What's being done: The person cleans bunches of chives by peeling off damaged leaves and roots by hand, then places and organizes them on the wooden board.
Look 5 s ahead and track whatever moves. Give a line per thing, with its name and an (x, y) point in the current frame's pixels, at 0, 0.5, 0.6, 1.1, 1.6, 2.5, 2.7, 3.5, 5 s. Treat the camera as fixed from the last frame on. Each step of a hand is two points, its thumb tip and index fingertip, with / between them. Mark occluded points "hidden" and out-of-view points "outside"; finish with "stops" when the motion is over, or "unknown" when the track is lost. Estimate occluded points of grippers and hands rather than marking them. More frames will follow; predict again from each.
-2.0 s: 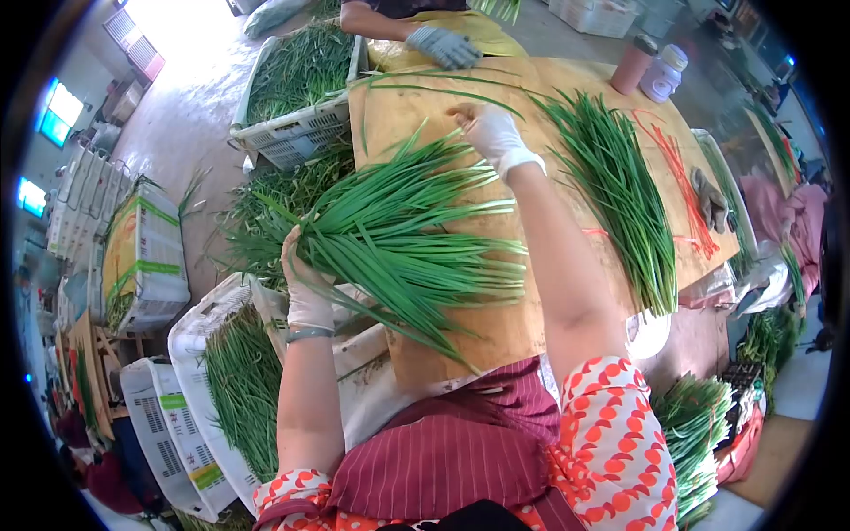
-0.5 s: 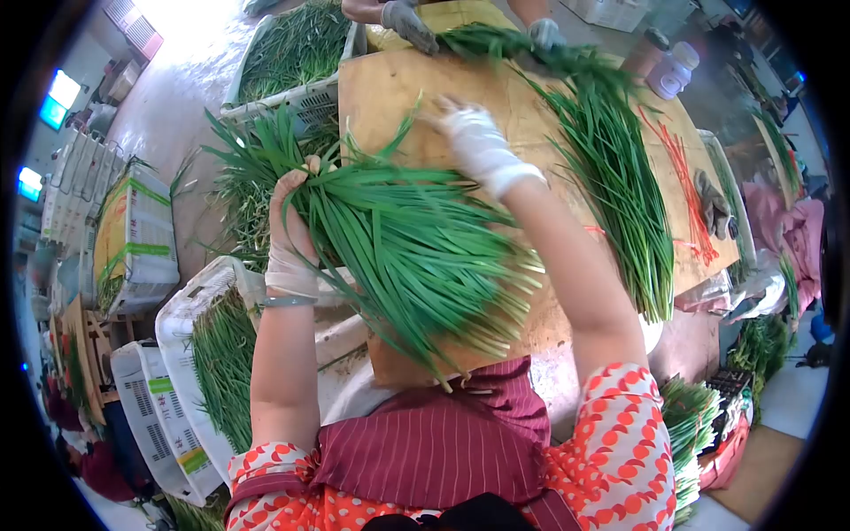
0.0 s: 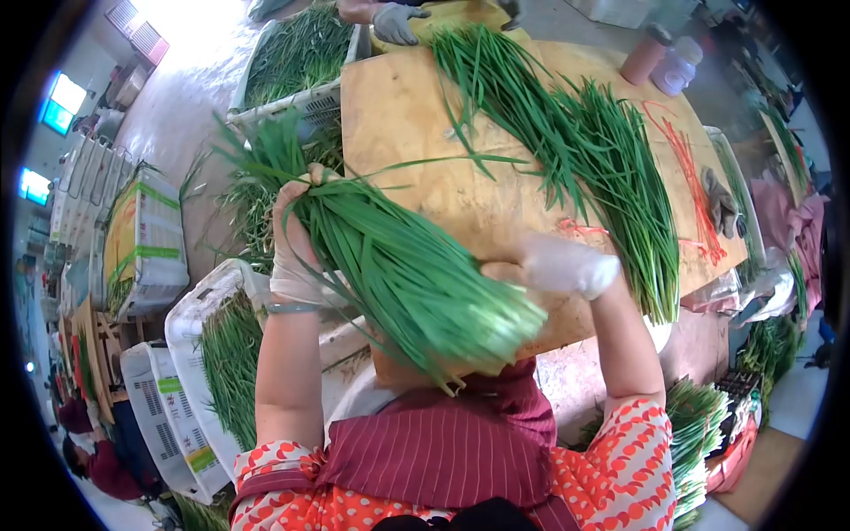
bunch of green chives: (392, 259) (426, 262) (434, 255) (453, 253) (452, 263) (453, 249) (451, 257) (448, 269) (347, 252)
left hand: (301, 180)/(313, 179) (360, 174)/(384, 182) (372, 155)/(395, 157) (380, 129)/(393, 131) (403, 341)/(379, 297) (419, 324)/(383, 267) (410, 326)/(398, 270) (415, 313)/(403, 271) (370, 282)/(387, 272)
right hand: (486, 258)/(476, 242) (469, 170)/(461, 156) (499, 182)/(497, 176) (553, 281)/(558, 267) (490, 324)/(505, 319) (533, 225)/(549, 194) (533, 220)/(546, 167) (431, 381)/(444, 380) (366, 309)/(385, 261)

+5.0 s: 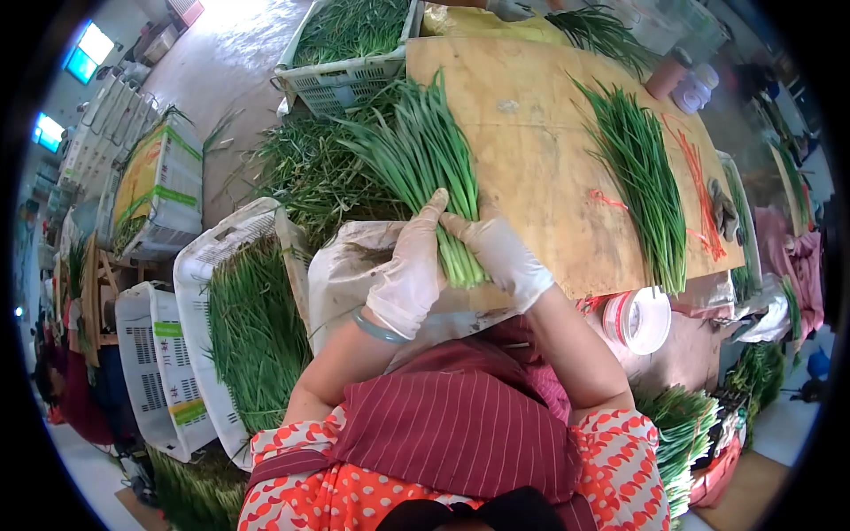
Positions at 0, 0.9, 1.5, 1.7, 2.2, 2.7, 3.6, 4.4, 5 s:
bunch of green chives: (428, 166) (458, 128) (513, 87) (495, 70) (563, 87) (661, 168) (659, 159) (653, 183) (653, 183)
left hand: (445, 194)/(457, 191) (483, 158)/(480, 140) (519, 156)/(505, 124) (515, 152)/(511, 124) (572, 113)/(580, 110) (655, 174)/(655, 182) (614, 208)/(608, 205) (627, 239)/(617, 219) (607, 216)/(593, 207)
right hand: (441, 214)/(455, 184) (474, 265)/(503, 191) (473, 189)/(496, 134) (474, 192)/(504, 130) (584, 180)/(605, 154) (654, 209)/(676, 209) (645, 234)/(685, 196) (678, 217)/(695, 224) (712, 194)/(720, 186)

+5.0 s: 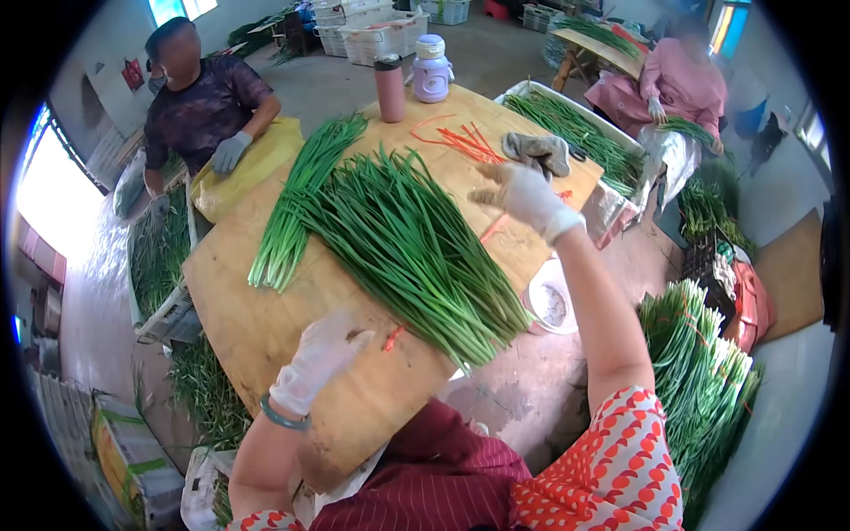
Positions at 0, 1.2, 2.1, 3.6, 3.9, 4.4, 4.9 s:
pink thermos bottle: (389, 89) (407, 75) (556, 342) hidden hidden hidden hidden
left hand: (373, 336)/(361, 334) (372, 337)/(365, 333) (494, 256)/(502, 234) (496, 249)/(477, 242) (492, 251)/(489, 233) (481, 255)/(487, 230) (412, 220)/(414, 195)
right hand: (470, 196)/(484, 167) (400, 66)/(420, 55) (542, 350)/(559, 338) (464, 293)/(472, 282) (537, 270)/(552, 261) (488, 159)/(493, 147) (458, 178)/(458, 158)

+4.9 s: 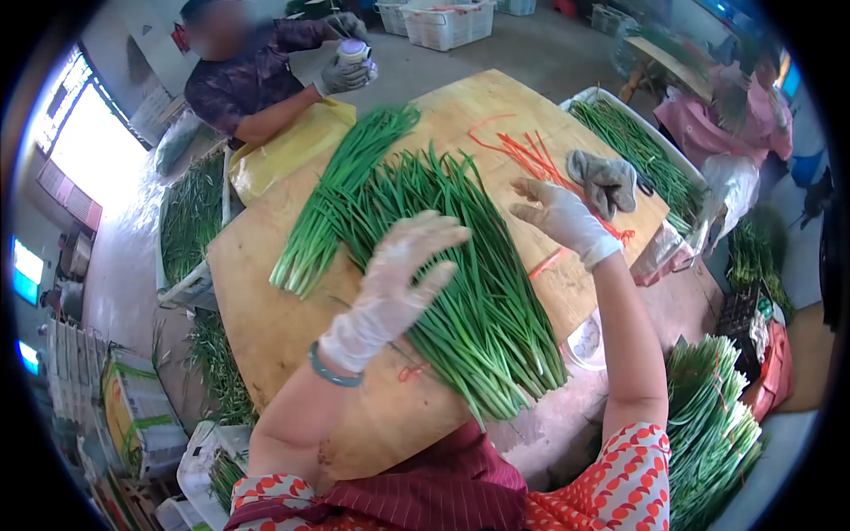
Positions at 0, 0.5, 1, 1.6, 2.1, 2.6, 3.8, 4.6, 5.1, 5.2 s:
purple bottle with white lid: (355, 61) (355, 61) (355, 61) (431, 107) (667, 297) (718, 442) hidden hidden hidden hidden
left hand: (453, 270)/(460, 236) (272, 333)/(270, 314) (271, 291)/(276, 268) (398, 124)/(392, 100) (521, 225)/(518, 157) (633, 397)/(661, 346) (516, 358)/(501, 316) stops
right hand: (515, 209)/(518, 182) (434, 165)/(439, 143) (449, 131)/(468, 114) (407, 84)/(422, 94) (562, 237)/(590, 131) (657, 397)/(685, 348) (530, 251)/(531, 238) (524, 276)/(528, 266) (657, 289)/(671, 286) (653, 257)/(673, 243)

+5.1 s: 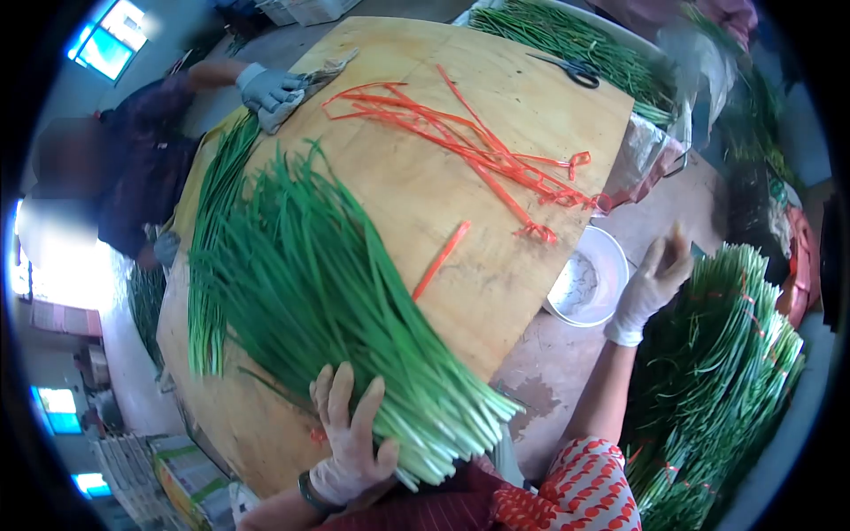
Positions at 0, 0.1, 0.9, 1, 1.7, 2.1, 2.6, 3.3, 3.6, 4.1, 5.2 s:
left hand: (395, 438)/(370, 383) (394, 439)/(369, 384) (351, 459)/(320, 419) (314, 460)/(285, 424) (349, 457)/(338, 437) (258, 505)/(246, 491) outside outside outside outside (278, 494)/(266, 494)
right hand: (644, 236)/(666, 225) (623, 196)/(653, 164) (425, 254)/(436, 180) (397, 313)/(405, 230) (382, 383)/(377, 306) (324, 416)/(277, 349) outside/(266, 530) outside (248, 507)/(236, 506) (260, 530)/(252, 528) (259, 514)/(251, 511)

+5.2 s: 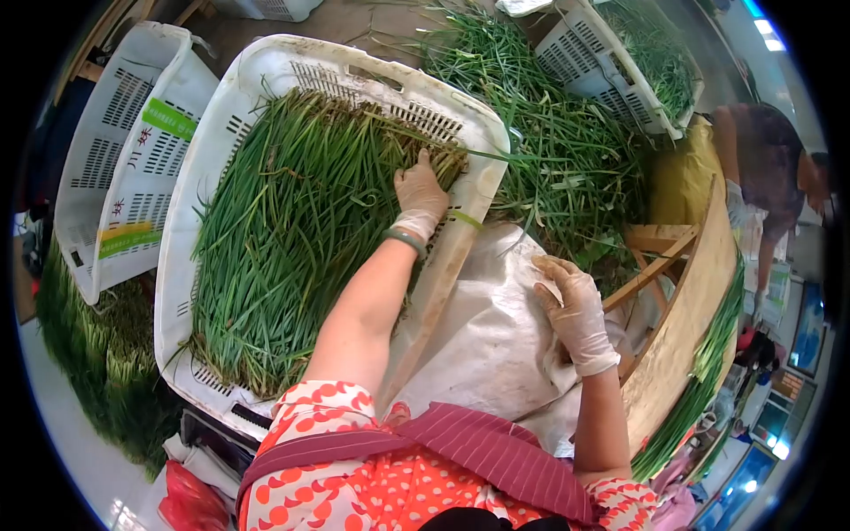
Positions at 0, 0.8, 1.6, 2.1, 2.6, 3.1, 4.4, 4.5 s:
bunch of chives with muddy roots: (422, 212) (430, 221) (759, 245) (703, 328) (685, 319) (746, 319) (795, 359) (796, 351)
left hand: (439, 194)/(420, 152) (445, 247)/(410, 174) (383, 290)/(371, 242) (664, 352)/(652, 334) (700, 333)/(693, 324) (742, 366)/(741, 348) unknown
right hand: (542, 286)/(541, 259) (431, 155)/(444, 138) (803, 311)/(801, 298) (711, 400)/(709, 388) (722, 351)/(718, 330) (688, 386)/(725, 356) (680, 405)/(703, 359) (683, 406)/(700, 359)

